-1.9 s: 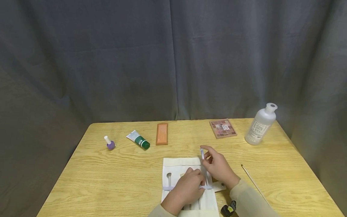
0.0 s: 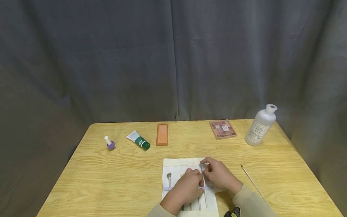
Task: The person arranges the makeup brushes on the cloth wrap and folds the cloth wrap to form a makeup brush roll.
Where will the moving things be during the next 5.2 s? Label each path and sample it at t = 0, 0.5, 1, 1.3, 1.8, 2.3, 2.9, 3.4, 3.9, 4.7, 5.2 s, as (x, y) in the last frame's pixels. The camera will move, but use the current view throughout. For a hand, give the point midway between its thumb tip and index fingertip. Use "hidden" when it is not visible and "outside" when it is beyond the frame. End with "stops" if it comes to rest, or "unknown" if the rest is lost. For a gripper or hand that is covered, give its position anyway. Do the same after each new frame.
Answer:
lavender makeup brush: (205, 186) (205, 190) (205, 192) (205, 193) (204, 196) hidden hidden hidden hidden hidden hidden
thin white makeup brush with dark tip: (255, 186) (255, 186) (255, 186) (255, 186) (255, 186) (256, 186) (256, 186) (252, 184) (240, 184) (216, 160) (214, 162)
left hand: (202, 185) (201, 185) (201, 185) (201, 184) (207, 184) stops
right hand: (200, 164) (200, 168) (204, 174) (204, 175) (213, 170) (235, 167) (242, 168) (238, 167) (223, 156) (213, 140) (212, 140)

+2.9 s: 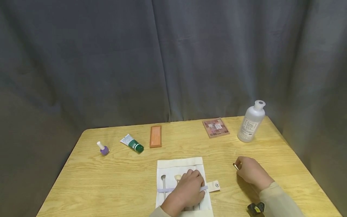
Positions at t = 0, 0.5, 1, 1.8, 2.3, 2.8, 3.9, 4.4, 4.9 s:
thin white makeup brush with dark tip: (246, 183) (242, 181) (229, 181) (206, 160) (205, 161) (203, 166) (205, 183) (205, 188) (205, 192)
right hand: (235, 165) (231, 164) (216, 155) (205, 139) (204, 139) (200, 144) (198, 162) (199, 169) (200, 173)

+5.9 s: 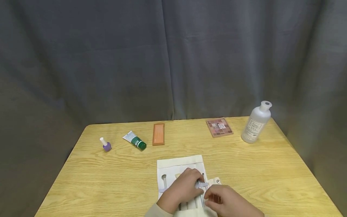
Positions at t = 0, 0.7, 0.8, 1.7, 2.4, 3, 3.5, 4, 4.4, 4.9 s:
cream cloth brush wrap: (184, 188) (184, 194) (186, 195) (189, 194) (189, 189) (189, 188) (189, 183) (188, 175) stops
left hand: (202, 183) (189, 178) (188, 180) (185, 207) (175, 189) (178, 193) (171, 186) (168, 169) (175, 167) (187, 171)
right hand: (203, 195) (200, 199) (203, 196) (207, 208) (218, 191) (213, 188) (216, 188) (212, 167) (206, 161) (204, 164)

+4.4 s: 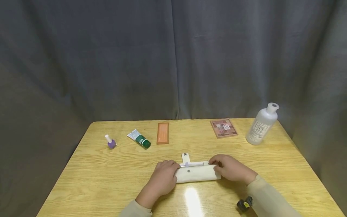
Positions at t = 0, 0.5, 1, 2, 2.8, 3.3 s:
left hand: (179, 166) (191, 171) (191, 173) (187, 172) stops
right hand: (210, 161) (208, 164) (186, 155) (187, 168) (191, 172) (190, 175)

